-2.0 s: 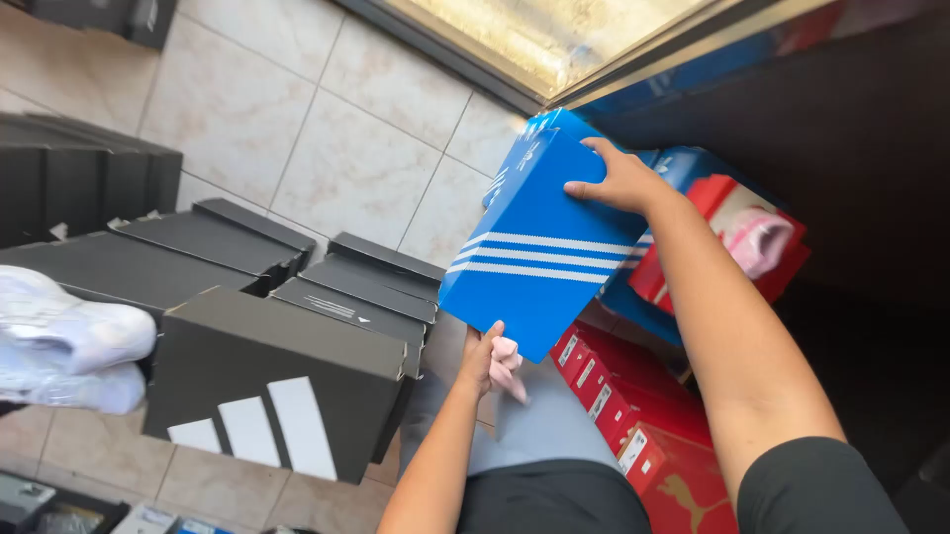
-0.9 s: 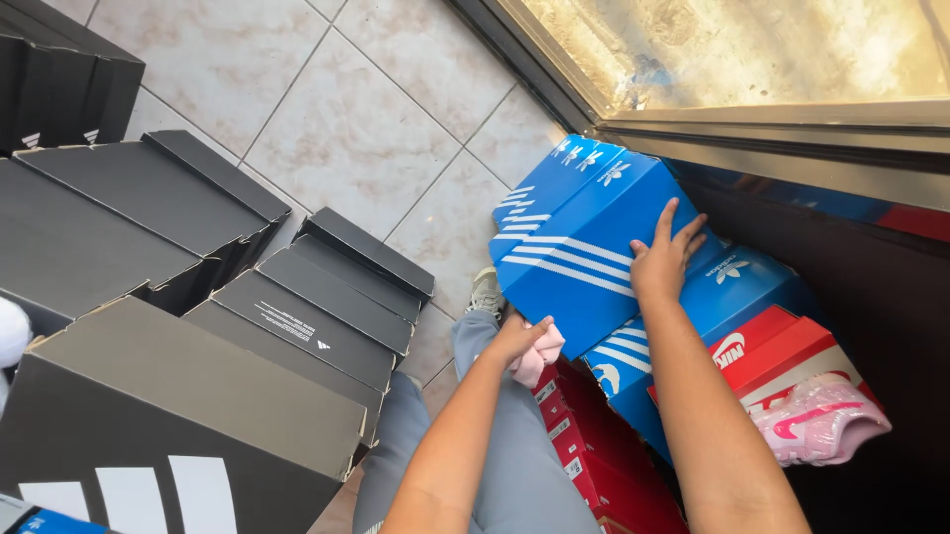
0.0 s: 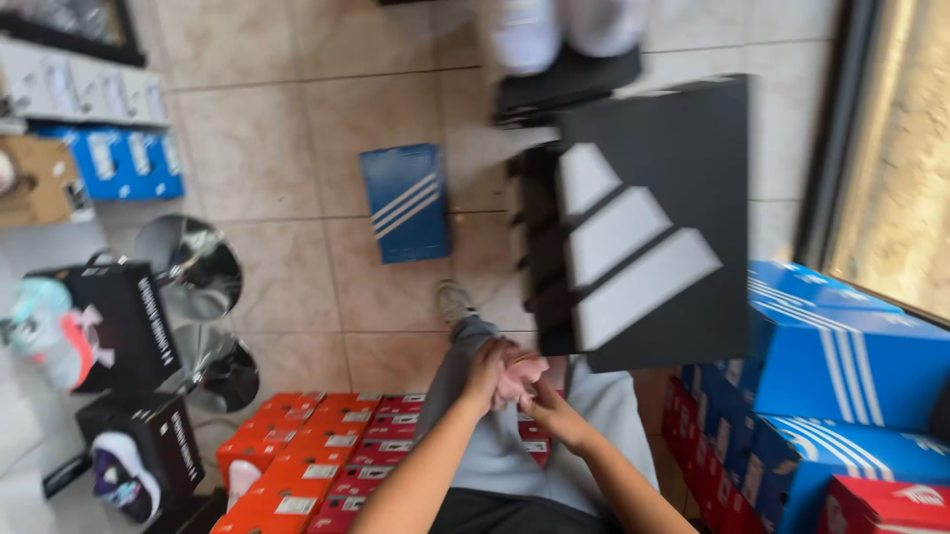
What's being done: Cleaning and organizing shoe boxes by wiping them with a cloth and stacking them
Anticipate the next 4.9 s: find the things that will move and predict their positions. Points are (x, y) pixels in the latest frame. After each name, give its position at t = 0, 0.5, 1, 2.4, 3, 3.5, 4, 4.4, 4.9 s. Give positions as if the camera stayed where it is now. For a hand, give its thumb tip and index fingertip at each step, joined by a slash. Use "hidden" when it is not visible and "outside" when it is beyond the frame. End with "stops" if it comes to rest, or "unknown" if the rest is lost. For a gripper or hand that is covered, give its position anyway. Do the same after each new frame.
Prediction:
blue Adidas shoe box with white stripes: (405, 203) (405, 203) (413, 199) (590, 340) (659, 275) (669, 260) (668, 274) (665, 284) (688, 280)
pink cleaning cloth: (518, 377) (416, 310) (414, 243) outside (741, 381) (763, 338) (783, 247) (725, 152) (674, 172)
left hand: (501, 345)/(513, 349) (383, 262)/(384, 260) (400, 172)/(387, 141) (482, 123)/(473, 146) (687, 95)/(684, 66) (703, 93)/(700, 70) (688, 135)/(712, 55) (647, 128)/(693, 69) (688, 120)/(731, 63)
right hand: (524, 400)/(518, 386) (426, 286)/(409, 297) (432, 224)/(422, 235) outside/(657, 490) (714, 395)/(835, 424) (716, 330)/(750, 347) (757, 255)/(743, 253) (650, 173)/(688, 146) (597, 182)/(659, 123)

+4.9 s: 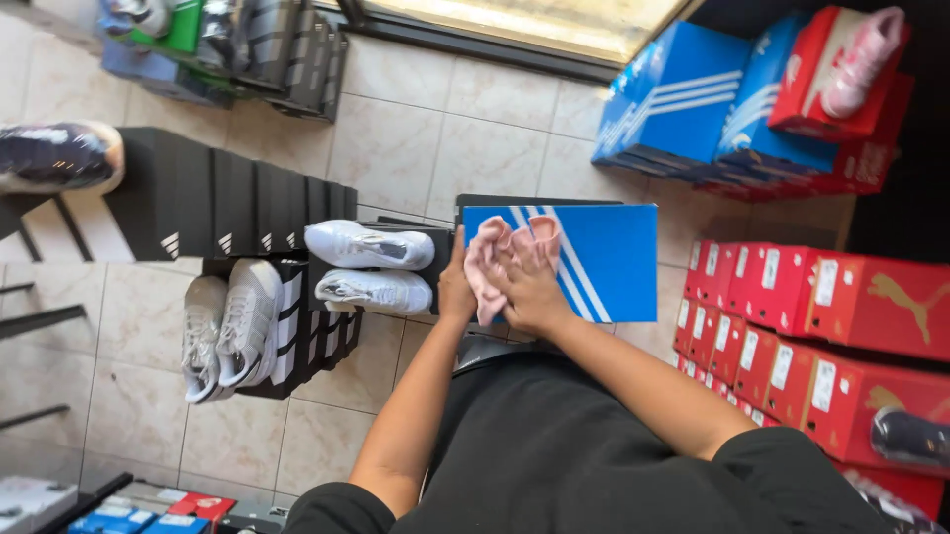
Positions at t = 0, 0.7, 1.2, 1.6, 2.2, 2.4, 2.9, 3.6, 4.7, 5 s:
blue Adidas shoe box with white stripes: (564, 263) (544, 265) (551, 267) (556, 265) (556, 263) (560, 264) (560, 260) (559, 287) (574, 302) (575, 305)
pink cleaning cloth: (505, 260) (618, 245) (667, 280) (649, 335) (672, 362) (564, 338) (526, 334) (520, 331) (462, 268) (468, 327)
left hand: (480, 259)/(460, 230) (470, 252)/(457, 229) (469, 254)/(455, 230) (544, 211)/(541, 187) (543, 209)/(521, 210) (547, 211)/(526, 210) (544, 208)/(523, 208) (524, 328)/(548, 306) (473, 282)/(463, 262) (479, 332)/(473, 317)
right hand: (500, 298)/(479, 266) (604, 282)/(609, 240) (629, 294)/(643, 283) (640, 314)/(631, 314) (659, 349)/(668, 346) (563, 313)/(541, 333) (536, 314)/(522, 302) (561, 351)/(546, 315) (685, 281)/(658, 267) (637, 289)/(661, 256)

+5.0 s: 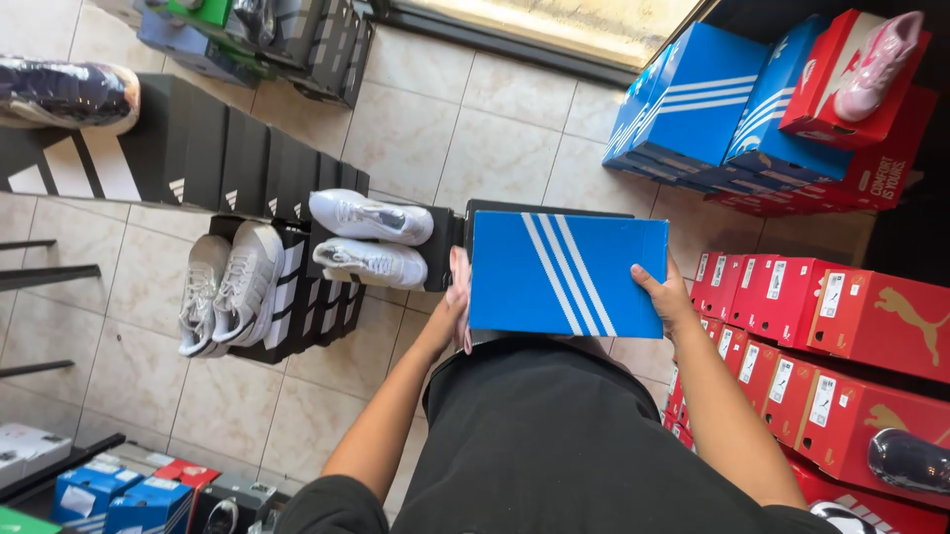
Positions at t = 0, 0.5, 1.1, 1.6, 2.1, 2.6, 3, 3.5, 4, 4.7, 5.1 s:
blue Adidas shoe box with white stripes: (567, 274) (561, 270) (565, 289) (576, 296) (594, 244) (578, 241) (574, 235) (569, 236) (573, 235) (572, 239) (566, 281)
pink cleaning cloth: (460, 294) (457, 217) (458, 240) (449, 273) (520, 173) (549, 148) (607, 172) (633, 177) (644, 193) (517, 167) (419, 315)
left hand: (470, 298)/(466, 286) (462, 209)/(476, 197) (461, 236)/(460, 227) (447, 250)/(452, 244) (560, 193)/(523, 152) (571, 162)/(572, 131) (615, 198)/(631, 179) (633, 198)/(649, 180) (643, 231)/(665, 216) (528, 188)/(539, 171) (390, 299)/(402, 297)
right hand: (632, 268)/(660, 239) (670, 249)/(655, 243) (681, 279)/(665, 272) (684, 303)/(682, 298) (653, 236)/(668, 210) (650, 231)/(658, 205) (652, 236)/(658, 207) (649, 238)/(651, 213) (647, 248)/(648, 215) (652, 235)/(656, 220) (666, 287)/(664, 252)

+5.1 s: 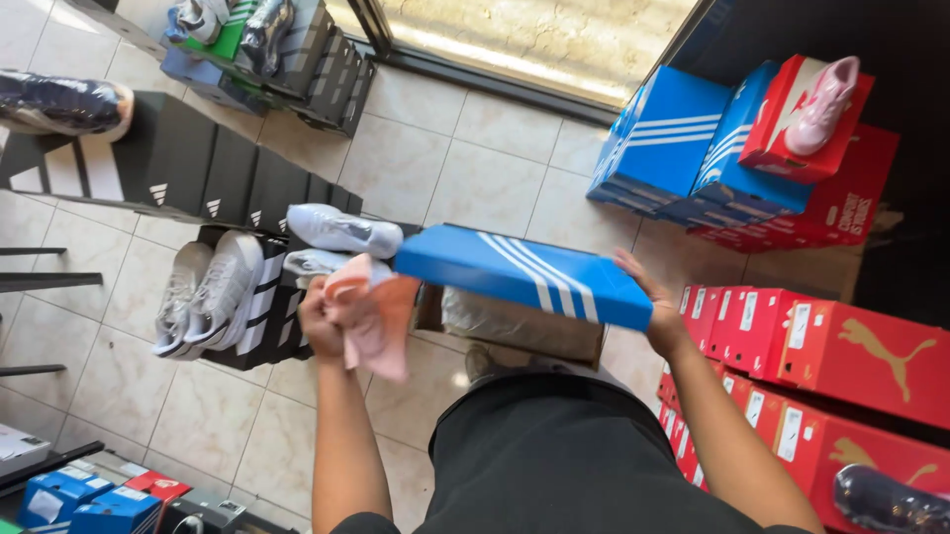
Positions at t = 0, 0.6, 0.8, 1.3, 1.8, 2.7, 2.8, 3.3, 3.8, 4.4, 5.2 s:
blue Adidas shoe box with white stripes: (522, 289) (528, 299) (608, 308) (691, 272) (697, 110) (696, 117) (697, 113) (703, 103) stops
pink cleaning cloth: (371, 311) (404, 352) (395, 382) (539, 337) (656, 240) (669, 220) (672, 211) (703, 210) (569, 407) outside outside
left hand: (343, 293)/(355, 292) (430, 343)/(433, 310) (396, 360)/(443, 322) (597, 279)/(573, 241) (648, 184)/(615, 189) (664, 184)/(650, 189) (668, 174)/(656, 180) (683, 192)/(696, 190) (579, 421)/(538, 399) outside outside
right hand: (614, 295)/(613, 261) (599, 320)/(617, 305) (682, 352)/(685, 336) (786, 274)/(791, 258) (751, 99)/(776, 69) (717, 172)/(702, 181) (719, 168)/(702, 177) (710, 232)/(707, 202) (579, 416)/(550, 374) outside outside

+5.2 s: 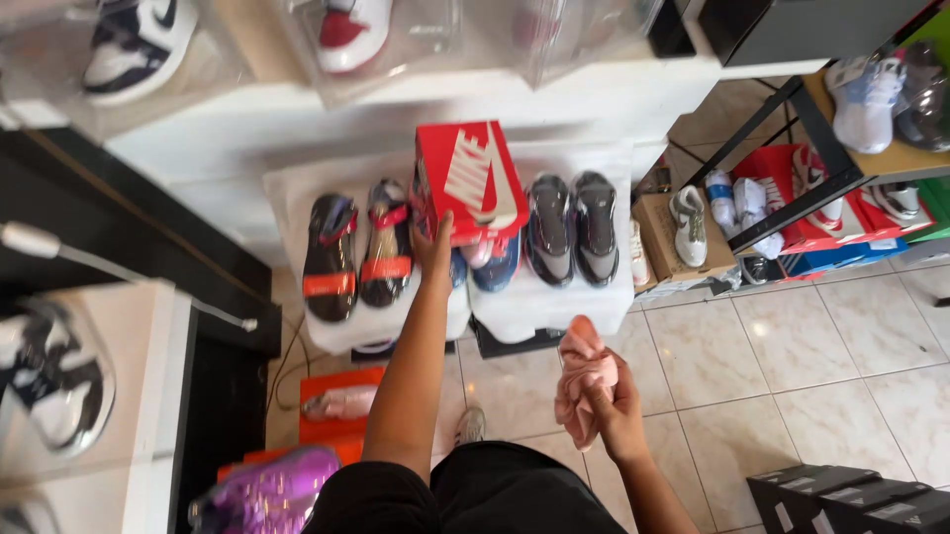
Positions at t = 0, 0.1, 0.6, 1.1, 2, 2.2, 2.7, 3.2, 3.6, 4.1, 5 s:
pink cleaning cloth: (583, 380) (564, 351) (520, 239) (618, 312) outside outside outside outside outside outside outside
red Nike shoe box with white logo: (471, 181) (468, 172) (522, 176) (726, 306) outside outside outside outside outside hidden outside
left hand: (448, 217)/(420, 221) (455, 213)/(429, 215) (482, 272)/(467, 241) (569, 368)/(584, 324) outside outside outside outside outside outside outside
right hand: (592, 382)/(594, 353) (568, 359)/(570, 326) (507, 268)/(517, 246) (596, 354)/(616, 310) outside outside outside outside outside outside outside

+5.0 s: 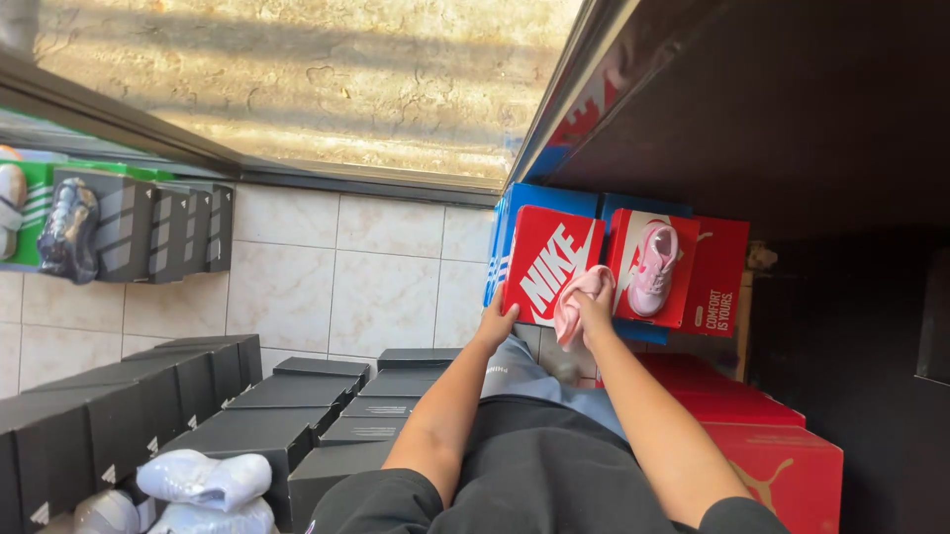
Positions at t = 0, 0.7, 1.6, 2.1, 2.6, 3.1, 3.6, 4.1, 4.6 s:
pink cleaning cloth: (580, 301) (586, 296) (512, 241) (497, 230) (618, 372) (569, 316) (580, 315) (620, 320) (732, 318)
red Nike shoe box with white logo: (552, 266) (550, 255) (531, 251) (534, 255) (561, 259) stops
left hand: (520, 306)/(503, 283) (533, 267)/(520, 249) (465, 254)/(456, 231) (475, 255)/(464, 230) (551, 268)/(530, 234) (536, 268)/(525, 235) (534, 269)/(524, 232) (605, 289)/(609, 272) (620, 333)/(617, 313)
right hand: (572, 288)/(604, 267) (595, 283)/(582, 286) (493, 248)/(515, 216) (480, 248)/(494, 205) (605, 367)/(588, 345) (560, 302)/(580, 267) (573, 300)/(584, 270) (624, 321)/(616, 296) (740, 313)/(731, 319)

